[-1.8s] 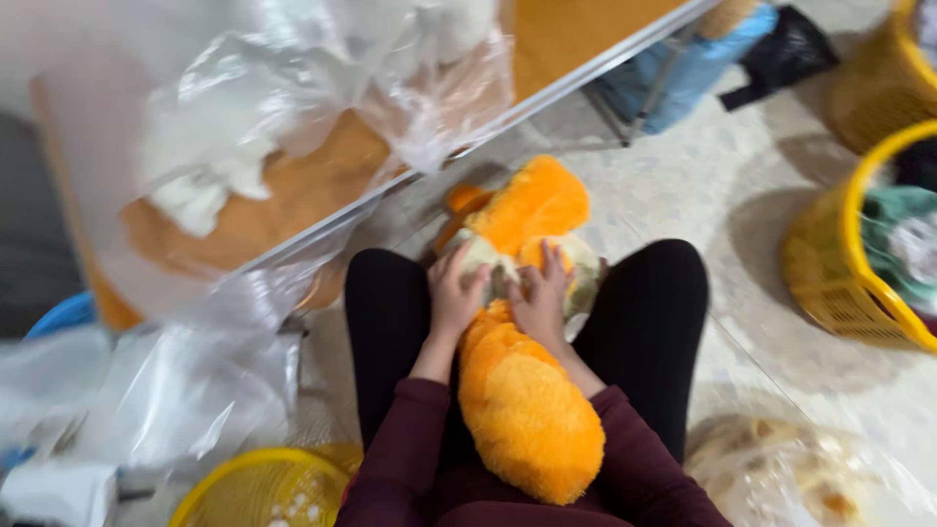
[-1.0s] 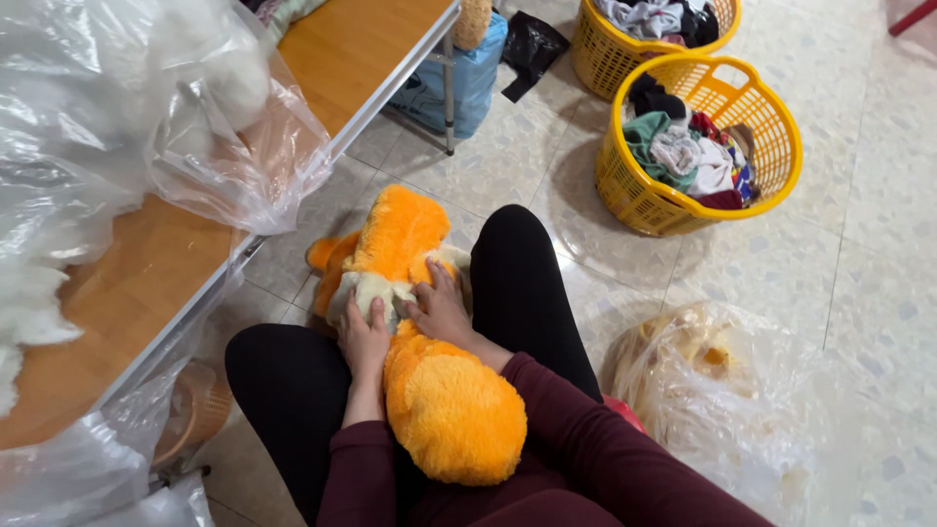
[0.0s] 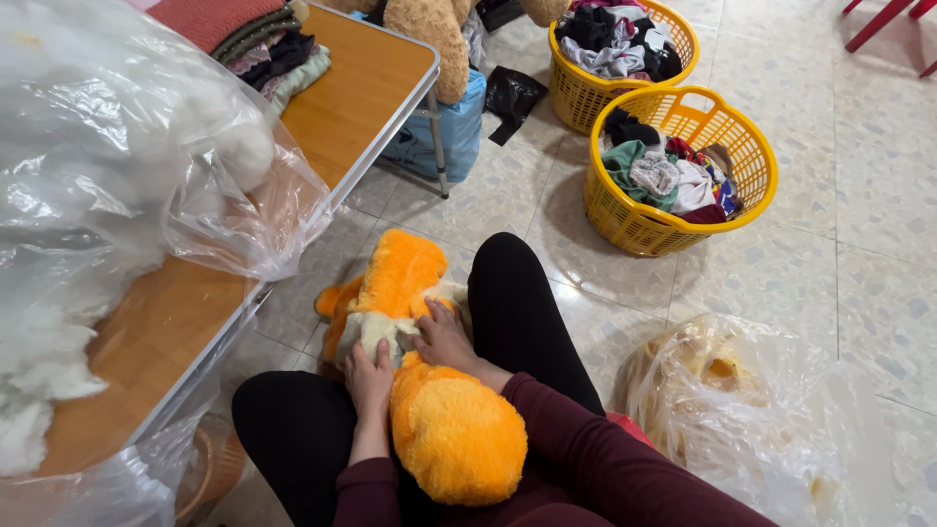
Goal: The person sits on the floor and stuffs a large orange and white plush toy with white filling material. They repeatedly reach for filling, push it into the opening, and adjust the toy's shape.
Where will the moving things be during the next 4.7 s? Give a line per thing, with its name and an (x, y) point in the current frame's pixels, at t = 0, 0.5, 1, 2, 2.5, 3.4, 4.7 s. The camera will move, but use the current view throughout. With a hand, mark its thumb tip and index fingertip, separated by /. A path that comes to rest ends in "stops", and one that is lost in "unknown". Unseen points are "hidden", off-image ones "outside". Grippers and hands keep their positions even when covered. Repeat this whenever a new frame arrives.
orange and white plush toy: (410, 348) (411, 349) (410, 352) (415, 346) (405, 345) (419, 366) (395, 358)
left hand: (385, 342)/(362, 340) (386, 343)/(362, 343) (380, 343)/(362, 344) (381, 342)/(362, 343) (379, 340)/(361, 341) (392, 350)/(365, 349) (117, 358)/(89, 366)

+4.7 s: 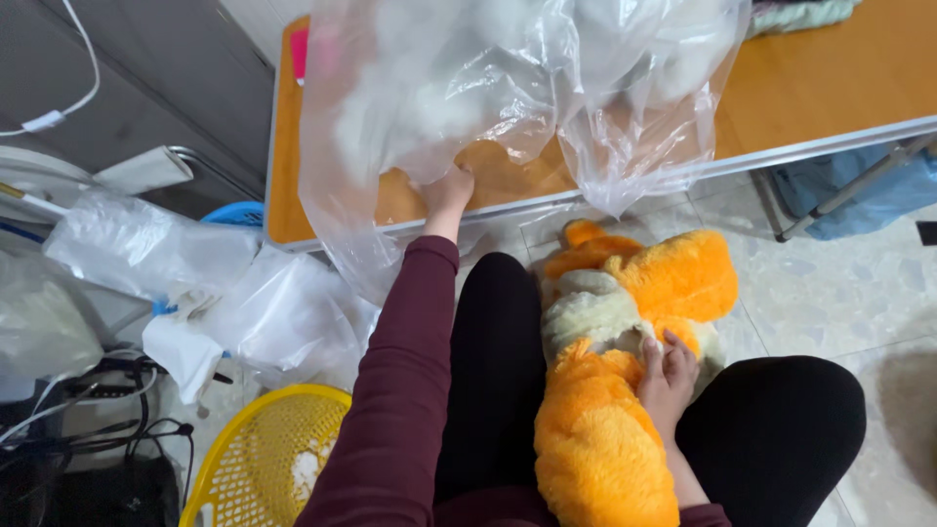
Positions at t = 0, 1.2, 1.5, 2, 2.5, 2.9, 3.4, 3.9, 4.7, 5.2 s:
orange and white plush toy: (612, 354) (605, 327) (607, 339) (611, 347) (613, 339) (612, 343) (619, 324) (620, 328) (612, 334) (606, 335)
small clump of white filling: hidden (493, 157) (520, 177) (615, 302) (617, 298) (606, 303) hidden hidden hidden hidden
left hand: (460, 155)/(444, 145) (500, 186)/(485, 164) (522, 204)/(508, 187) (613, 314)/(602, 296) (609, 314)/(614, 284) (592, 318)/(597, 267) (587, 255)/(609, 215) (617, 287)/(607, 245) (609, 306)/(585, 250) (604, 306)/(594, 253)
right hand: (649, 345)/(651, 351) (627, 315)/(640, 309) (630, 322)/(640, 317) (648, 308)/(644, 296) (614, 318)/(637, 309) (624, 313)/(638, 302) (630, 316)/(635, 306) (636, 301)/(635, 314) (624, 305)/(627, 315) (632, 303)/(659, 284)

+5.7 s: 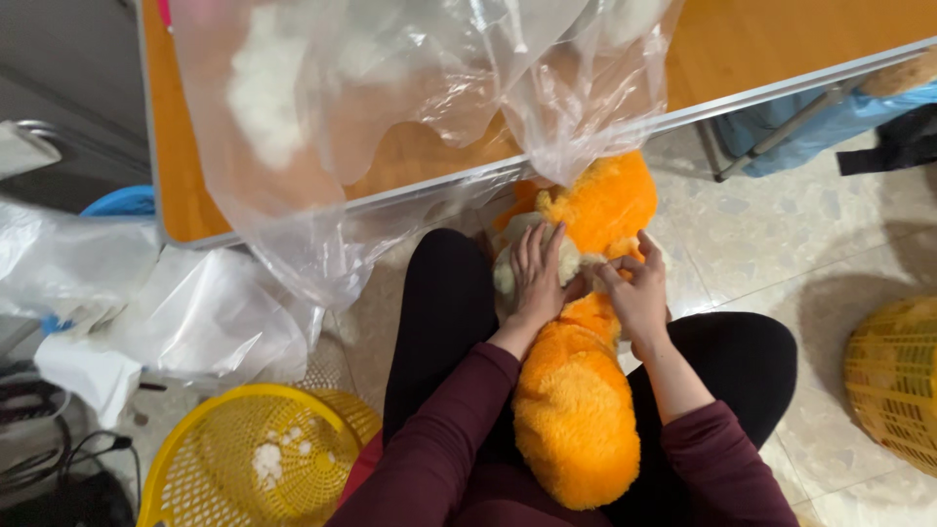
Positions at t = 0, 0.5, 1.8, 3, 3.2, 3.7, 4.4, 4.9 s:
orange and white plush toy: (578, 303) (573, 302) (655, 287) (619, 300) (615, 303) (600, 305) stops
left hand: (581, 274)/(560, 225) (576, 276)/(553, 225) (591, 359)/(601, 285) (524, 378)/(528, 375) (534, 384)/(541, 376) (574, 311)/(563, 297) (561, 320)/(546, 313) (565, 319)/(548, 318)
right hand: (601, 265)/(627, 234) (595, 265)/(604, 265) (788, 265)/(760, 244) (637, 322)/(633, 323) (626, 333)/(625, 333) (611, 338)/(621, 325) (599, 336)/(616, 324) (605, 332)/(618, 319)

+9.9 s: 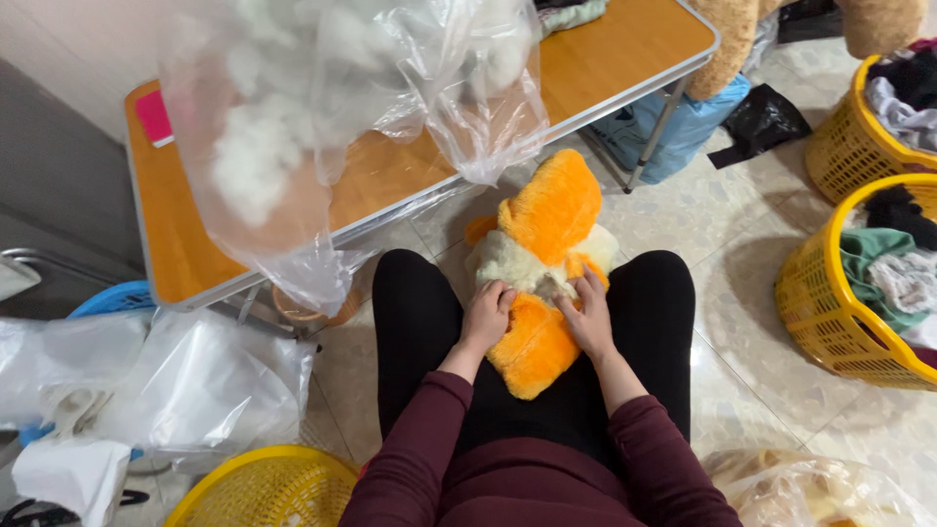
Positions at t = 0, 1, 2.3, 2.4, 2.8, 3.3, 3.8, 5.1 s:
left hand: (513, 291)/(508, 293) (515, 287)/(510, 289) (519, 290)/(513, 292) (518, 291)/(512, 292) (519, 294)/(511, 297) (517, 294)/(510, 295) (514, 294)/(510, 297) (312, 196)/(262, 170)
right hand: (555, 296)/(565, 287) (554, 297)/(569, 280) (558, 299)/(573, 287) (561, 302)/(571, 287) (576, 306)/(572, 289) (562, 306)/(571, 291) (570, 305)/(568, 284) (563, 291)/(573, 283)

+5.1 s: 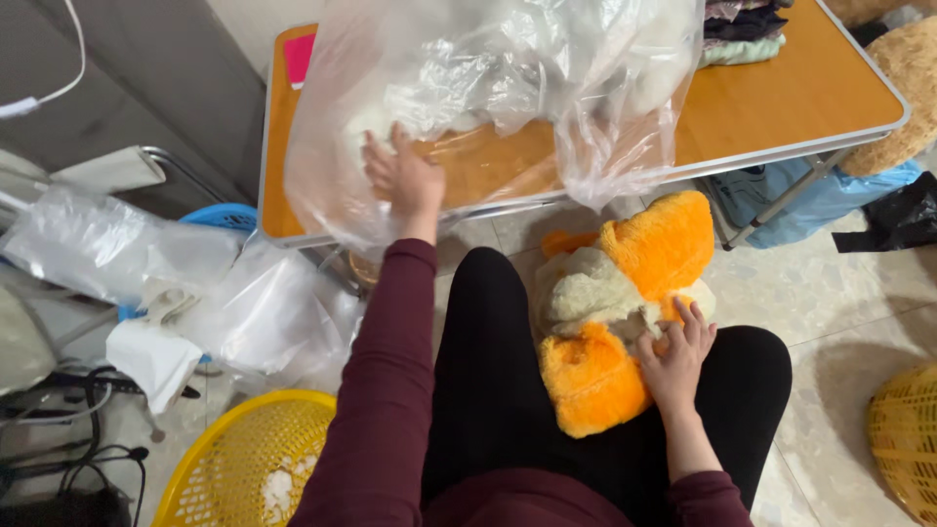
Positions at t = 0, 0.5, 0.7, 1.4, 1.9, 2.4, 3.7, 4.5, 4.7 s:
orange and white plush toy: (624, 307) (615, 300) (616, 300) (618, 301) (627, 304) (630, 298) (631, 298) (642, 298) (639, 301)
large clump of white filling: (372, 132) (398, 145) (430, 153) (462, 161) (605, 270) (640, 312) (630, 306) (644, 308) (639, 313)
left hand: (427, 162)/(391, 125) (420, 177)/(411, 173) (468, 192)/(448, 179) (459, 204)/(459, 169) (582, 308)/(576, 278) (609, 350)/(624, 314) (613, 326)/(629, 271) (623, 321)/(635, 286) (617, 314)/(631, 286)
right hand: (645, 334)/(658, 330) (643, 332)/(655, 325) (640, 329)/(652, 322) (639, 326)/(648, 320) (657, 317)/(652, 312) (638, 325)/(653, 295) (657, 330)/(662, 322) (664, 326)/(674, 322) (656, 332)/(668, 327)

